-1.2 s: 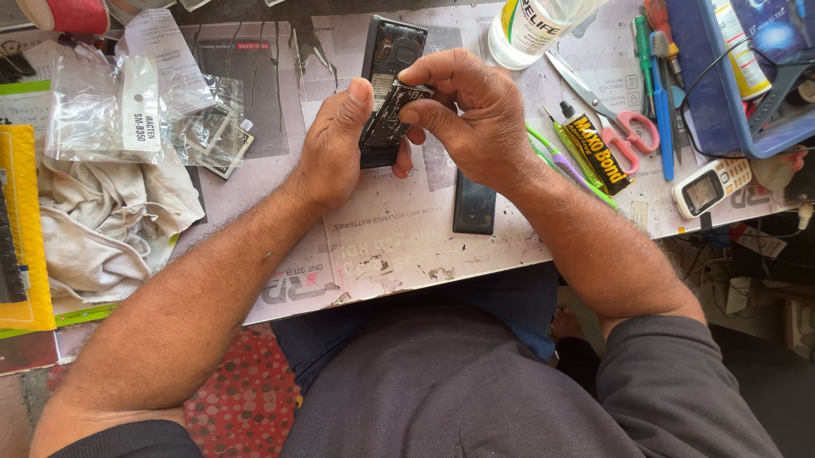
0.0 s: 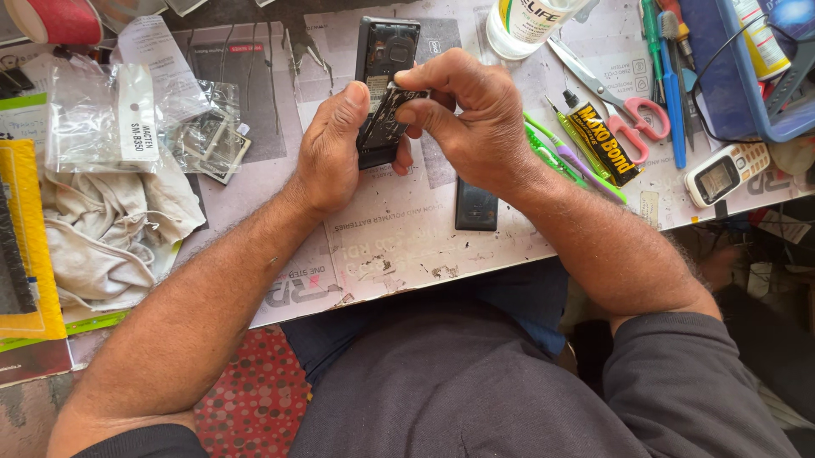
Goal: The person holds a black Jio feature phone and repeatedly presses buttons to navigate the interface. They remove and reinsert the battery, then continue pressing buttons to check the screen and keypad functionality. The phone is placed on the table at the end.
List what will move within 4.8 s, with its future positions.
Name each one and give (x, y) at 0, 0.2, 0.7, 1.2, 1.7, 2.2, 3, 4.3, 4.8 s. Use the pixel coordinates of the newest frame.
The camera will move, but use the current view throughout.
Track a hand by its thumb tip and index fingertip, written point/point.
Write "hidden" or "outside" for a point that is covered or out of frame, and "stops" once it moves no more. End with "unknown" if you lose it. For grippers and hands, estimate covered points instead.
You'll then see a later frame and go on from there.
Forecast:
black Jio feature phone: (383, 89) (384, 91) (379, 86) (385, 88) (383, 87) (375, 102) (371, 82) (419, 26) (405, 27)
left hand: (353, 86)/(406, 118) (352, 89)/(402, 119) (357, 92)/(403, 101) (365, 107)/(408, 107) (327, 83)/(399, 95) (332, 76)/(401, 102) (364, 80)/(365, 55) (370, 120)/(383, 97) (369, 108)/(392, 100)
right hand: (405, 107)/(407, 86) (399, 112)/(399, 90) (402, 107)/(405, 90) (396, 112)/(401, 92) (392, 112)/(396, 87) (375, 134)/(375, 93) (378, 140)/(385, 82) (435, 65)/(412, 52) (423, 73)/(401, 58)

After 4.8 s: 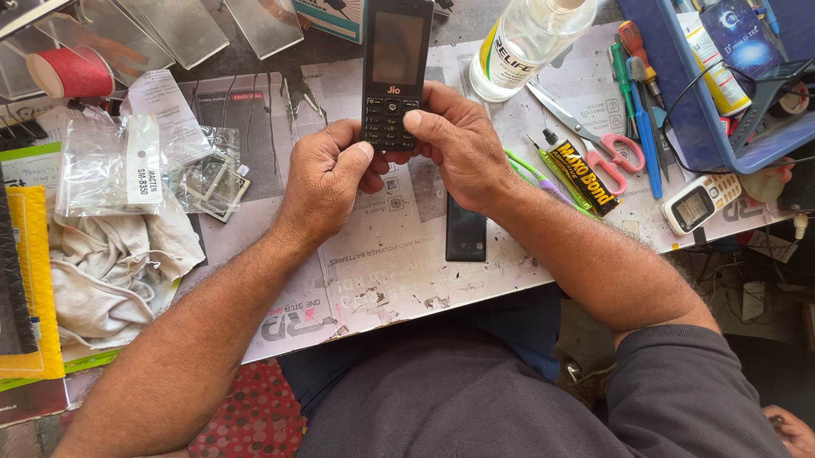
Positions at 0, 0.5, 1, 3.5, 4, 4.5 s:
black Jio feature phone: (395, 76) (381, 81) (377, 72) (458, 200) stops
left hand: (363, 148)/(385, 139) (345, 139)/(365, 139) (340, 135)/(356, 135) (343, 78)/(322, 65) (340, 76)/(321, 65) (426, 189)/(410, 164)
right hand: (413, 116)/(392, 103) (396, 139)/(375, 105) (388, 128)/(365, 103) unknown

